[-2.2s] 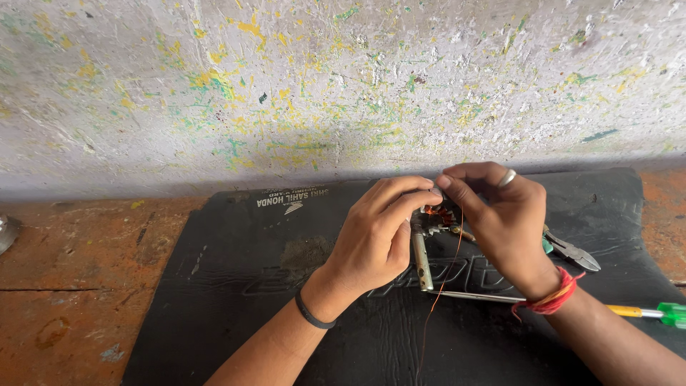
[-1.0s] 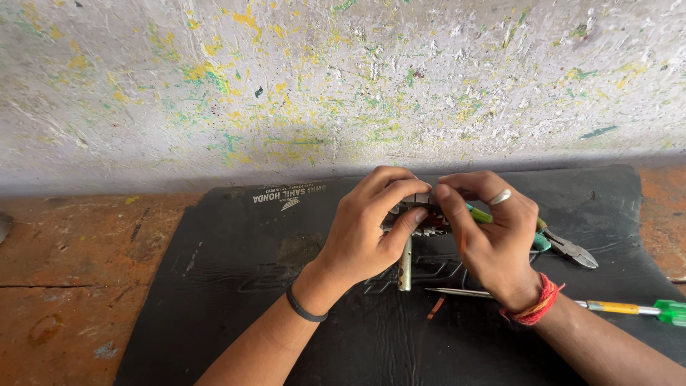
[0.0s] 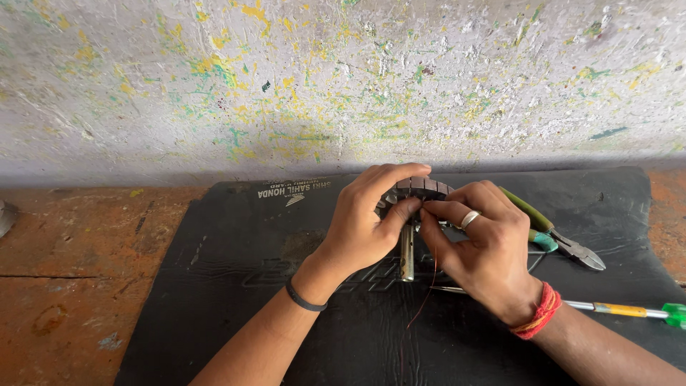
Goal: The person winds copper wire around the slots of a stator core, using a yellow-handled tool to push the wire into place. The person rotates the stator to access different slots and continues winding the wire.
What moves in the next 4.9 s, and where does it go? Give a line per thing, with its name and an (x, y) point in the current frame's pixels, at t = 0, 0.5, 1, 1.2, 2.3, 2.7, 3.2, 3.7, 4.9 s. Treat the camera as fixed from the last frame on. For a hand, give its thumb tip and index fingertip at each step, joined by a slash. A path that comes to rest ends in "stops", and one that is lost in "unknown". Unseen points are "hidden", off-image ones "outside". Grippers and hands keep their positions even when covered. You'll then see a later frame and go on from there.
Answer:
round metal stator with shaft: (416, 204) (414, 201) (412, 203) (413, 203) (400, 196) (402, 197) (408, 201) (410, 200) (397, 209)
thin copper wire: (431, 287) (430, 300) (383, 267) (382, 261) (369, 300) stops
small yellow-handled screwdriver: (472, 231) (472, 231) (472, 231) (472, 231) (449, 222) (502, 141) (489, 179) (486, 202) (479, 216)
left hand: (415, 202)/(427, 170) (408, 201)/(418, 165) (401, 197)/(417, 158) (405, 195)/(416, 156) (393, 184)/(395, 153) (398, 192)/(401, 158) (414, 200)/(421, 167) (418, 199)/(419, 168) (394, 192)/(400, 154)
right hand: (427, 216)/(430, 205) (418, 233)/(418, 225) (371, 322)/(370, 315) (369, 317)/(368, 311) (439, 228)/(453, 217) (483, 161)/(488, 155) (464, 188)/(477, 170) (449, 201)/(467, 185) (447, 211)/(445, 199)

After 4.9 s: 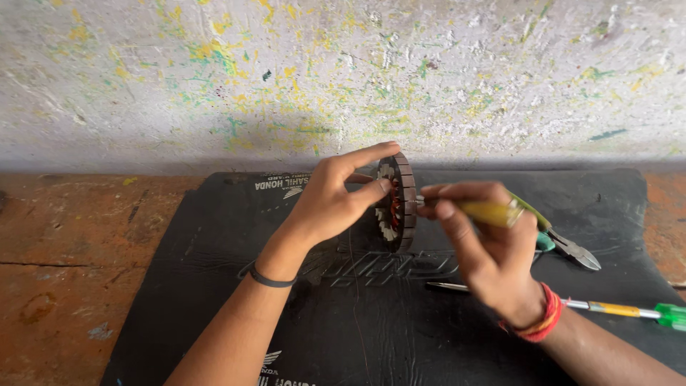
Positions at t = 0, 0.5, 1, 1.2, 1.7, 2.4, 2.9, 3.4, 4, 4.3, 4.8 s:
round metal stator with shaft: (396, 202) (402, 214) (406, 216) (402, 217) (396, 200) (404, 191) (400, 187) (408, 197) (414, 196) (407, 191) (395, 188)
thin copper wire: (355, 300) (355, 300) (355, 300) (355, 300) (355, 300) (388, 288) (434, 298) (436, 277) (437, 280) (429, 271) (411, 283)
small yellow-handled screwdriver: (478, 210) (500, 187) (495, 180) (487, 173) (481, 155) (460, 183) (434, 218) stops
left hand: (393, 185)/(400, 147) (395, 196)/(408, 163) (401, 202)/(416, 168) (402, 200)/(414, 166) (388, 184)/(381, 153) (403, 173)/(402, 155) (385, 176)/(397, 193) (402, 184)/(420, 177) (411, 191)/(417, 159) (409, 194)/(405, 162) (387, 179)/(392, 163)
right hand: (446, 205)/(444, 193) (467, 188)/(459, 181) (463, 180)/(454, 180) (463, 170)/(450, 175) (467, 175)/(475, 183) (417, 218)/(407, 198) (435, 240)/(432, 239) (437, 183)/(439, 170) (446, 180)/(454, 172) (431, 193)/(434, 180) (413, 216)/(410, 201)

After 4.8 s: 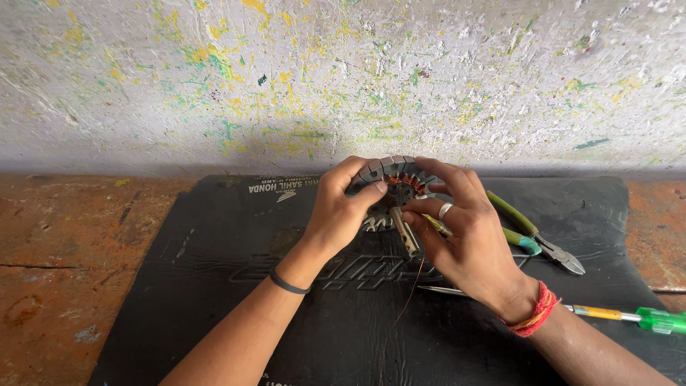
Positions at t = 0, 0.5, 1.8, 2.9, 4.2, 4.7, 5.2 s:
round metal stator with shaft: (392, 193) (394, 191) (397, 194) (408, 200) (390, 197) (388, 192) (385, 189)
thin copper wire: (414, 287) (409, 339) (441, 323) (410, 291) (401, 301) (382, 249) (383, 253)
left hand: (384, 184)/(389, 168) (383, 175)/(381, 151) (377, 201)/(392, 201) (409, 196)/(411, 164) (388, 192)/(385, 170) (380, 183)/(379, 154) (367, 172)/(369, 154)
right hand: (410, 221)/(407, 206) (390, 281)/(386, 275) (421, 240)/(420, 232) (436, 191)/(439, 180) (414, 228)/(409, 215) (400, 306)/(385, 296) (448, 254)/(430, 225)

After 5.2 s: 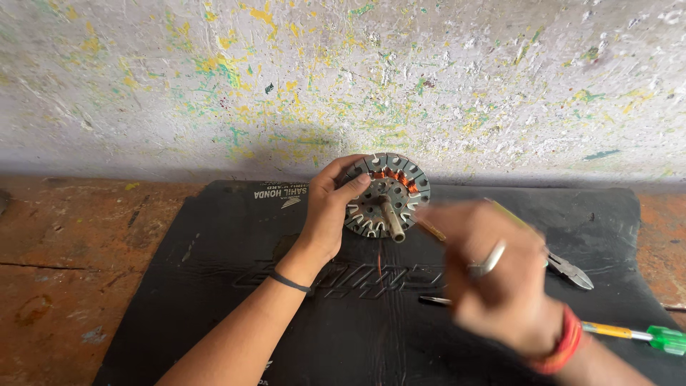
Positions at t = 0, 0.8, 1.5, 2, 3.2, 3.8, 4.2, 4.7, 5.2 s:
round metal stator with shaft: (384, 195) (381, 198) (381, 202) (381, 197) (372, 220) (377, 224) stops
thin copper wire: (378, 257) (363, 308) stops
small yellow-handled screwdriver: (434, 232) (449, 107) (409, 152) (456, 158) (440, 168) (425, 169) (423, 154) (436, 159) (450, 178)
left hand: (367, 178)/(368, 161) (379, 186)/(375, 168) (382, 187)/(381, 170) (376, 184)/(373, 166) (359, 196)/(378, 170) (366, 205)/(382, 175) stops
right hand: (443, 260)/(424, 231) (440, 139)/(459, 111) (387, 168)/(406, 158) (413, 153)/(424, 147) (415, 182)/(415, 173) (394, 184)/(407, 184) (396, 171)/(398, 172) (405, 170)/(405, 171) (420, 177)/(420, 178)

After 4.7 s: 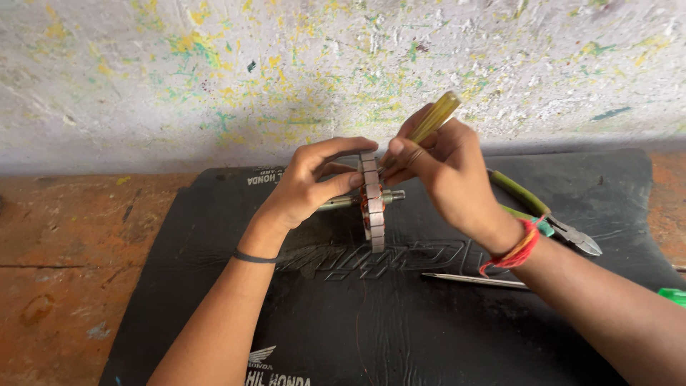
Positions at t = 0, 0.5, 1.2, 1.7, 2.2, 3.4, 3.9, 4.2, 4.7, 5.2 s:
round metal stator with shaft: (372, 199) (371, 199) (380, 186) (376, 189) (379, 189) (363, 186) (369, 185) (375, 187) (385, 192) (382, 192)
thin copper wire: (363, 298) (363, 298) (363, 298) (363, 298) (363, 298) (352, 267) (373, 281) (397, 270) (406, 266) (408, 264)
small yellow-handled screwdriver: (426, 128) (440, 147) (427, 235) stops
left hand: (360, 178)/(372, 147) (356, 180)/(374, 146) (365, 164)/(362, 156) (368, 162)/(364, 155) (368, 161)/(363, 155) (358, 159)/(361, 137) (358, 174)/(367, 178) (371, 169)/(366, 140) (377, 173)/(390, 153) (370, 170)/(380, 141)
right hand: (395, 143)/(395, 145) (410, 149)/(411, 150) (407, 149)/(403, 134) (384, 179)/(383, 144) (385, 173)/(385, 133) (384, 189)/(375, 177) (388, 171)/(382, 167) (394, 138)/(403, 133) (395, 136)/(399, 132) (407, 140)/(409, 139)

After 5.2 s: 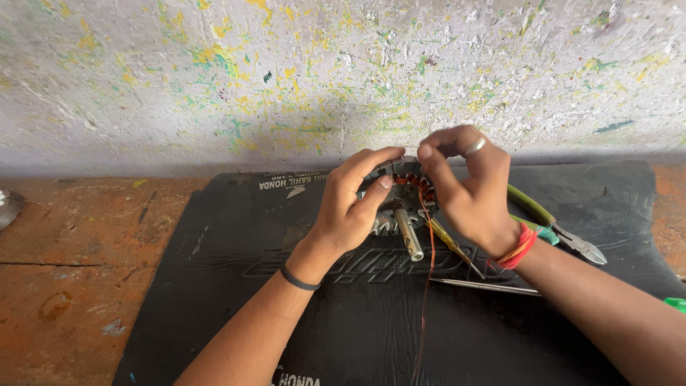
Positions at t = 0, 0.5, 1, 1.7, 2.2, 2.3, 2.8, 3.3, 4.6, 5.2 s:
round metal stator with shaft: (402, 197) (398, 195) (384, 193) (375, 189) (390, 191) (387, 193) (382, 191) (389, 194) stops
thin copper wire: (431, 268) (440, 276) (431, 276) (435, 269) (399, 318) (392, 367) (357, 277) (369, 264) (381, 272) (380, 276)
left hand: (391, 176)/(401, 149) (396, 179)/(398, 154) (367, 172)/(383, 173) (354, 166)/(362, 163) (389, 173)/(378, 142) (387, 171)/(379, 146) (359, 155)/(374, 149) (367, 168)/(388, 169) (380, 164)/(383, 138) (387, 172)/(391, 143)
right hand: (427, 148)/(429, 146) (423, 175)/(427, 170) (414, 181)/(415, 177) (429, 153)/(420, 159) (382, 271)/(377, 267) (369, 314)/(364, 313) (413, 273)/(383, 256) (387, 333)/(364, 301) (412, 170)/(407, 159) (411, 205)/(399, 196)

